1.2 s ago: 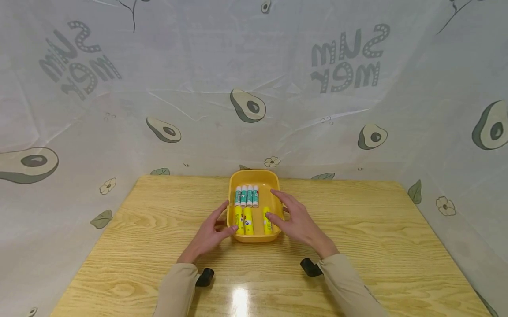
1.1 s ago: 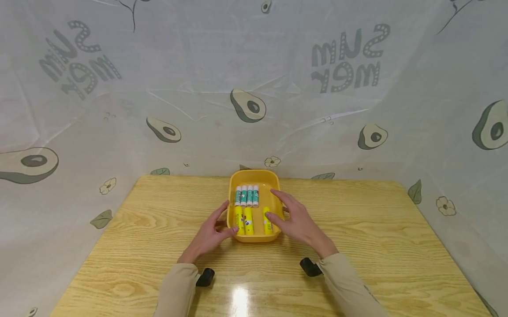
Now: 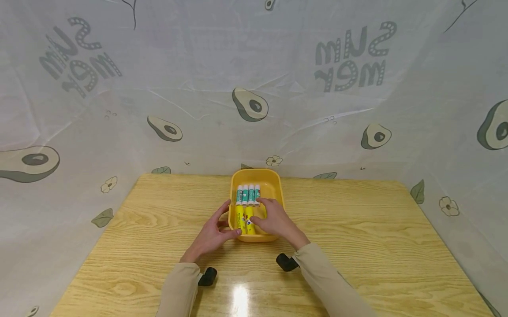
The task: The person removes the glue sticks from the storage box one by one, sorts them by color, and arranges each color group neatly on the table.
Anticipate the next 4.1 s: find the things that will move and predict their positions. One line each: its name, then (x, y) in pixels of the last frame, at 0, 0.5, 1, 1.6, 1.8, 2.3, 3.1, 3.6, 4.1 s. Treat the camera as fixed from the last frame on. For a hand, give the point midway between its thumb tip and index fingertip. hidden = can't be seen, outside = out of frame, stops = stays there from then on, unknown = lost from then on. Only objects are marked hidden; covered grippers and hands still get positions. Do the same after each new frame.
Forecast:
yellow glue stick: (264, 220) (260, 218) (259, 218) (258, 213) (260, 210) (271, 208) (294, 211) (299, 219) (300, 227)
right hand: (258, 209) (259, 214) (259, 214) (259, 208) (261, 204) (274, 201) (298, 205) (302, 214) (303, 220)

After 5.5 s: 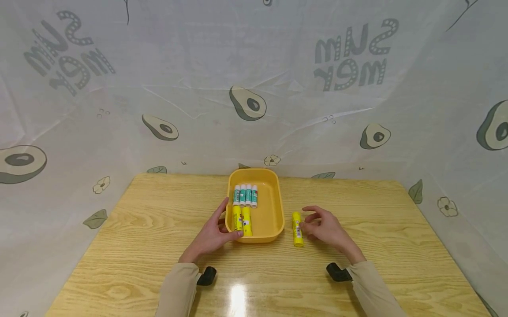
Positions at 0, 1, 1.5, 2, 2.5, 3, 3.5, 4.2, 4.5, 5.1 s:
yellow glue stick: (247, 221) (247, 221) (247, 221) (247, 221) (247, 221) (247, 221) (247, 221) (247, 221) (248, 220) (251, 211)
right hand: (306, 217) (289, 203) (272, 203) (260, 205) (254, 206) (252, 209) (248, 213) (248, 216) (249, 214) (253, 203)

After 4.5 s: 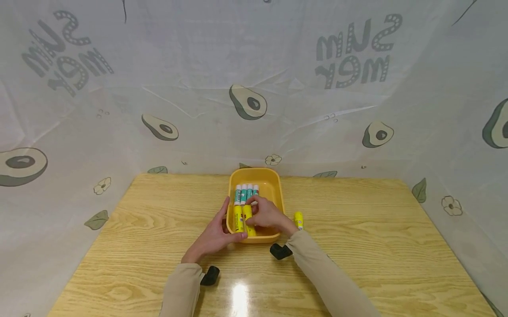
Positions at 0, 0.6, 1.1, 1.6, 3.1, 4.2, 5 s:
yellow glue stick: (249, 220) (252, 211) (268, 208) (285, 211) (313, 228) (311, 230) (308, 233)
right hand: (250, 214) (254, 203) (270, 200) (287, 201) (313, 215) (312, 220) (311, 221)

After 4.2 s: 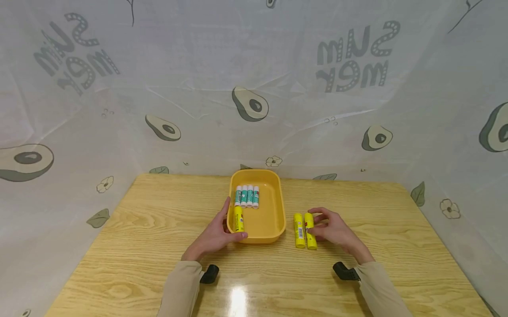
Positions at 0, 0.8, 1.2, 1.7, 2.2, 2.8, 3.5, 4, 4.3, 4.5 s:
right hand: (312, 221) (310, 222) (311, 221) (314, 216) (311, 207) (286, 200) (260, 203) (249, 206) (246, 210) (244, 212)

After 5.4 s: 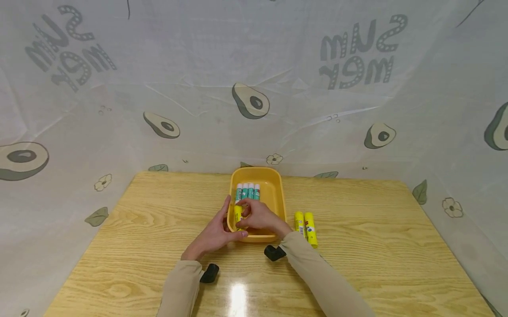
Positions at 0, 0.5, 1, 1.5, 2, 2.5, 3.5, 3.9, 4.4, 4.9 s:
yellow glue stick: (238, 217) (238, 218) (240, 217) (240, 217) (244, 212) (253, 206) (279, 207) (294, 209) (313, 212) (324, 223)
right hand: (241, 216) (241, 217) (244, 216) (245, 214) (248, 206) (256, 199) (283, 198) (298, 200) (317, 204) (327, 213)

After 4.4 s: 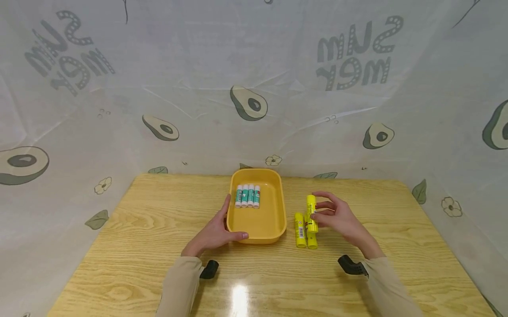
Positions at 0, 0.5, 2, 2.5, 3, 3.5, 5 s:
yellow glue stick: (312, 213) (323, 223) (320, 232) (321, 232) (325, 233) stops
right hand: (316, 204) (327, 214) (320, 224) (324, 219) (326, 220) (328, 220) (289, 187)

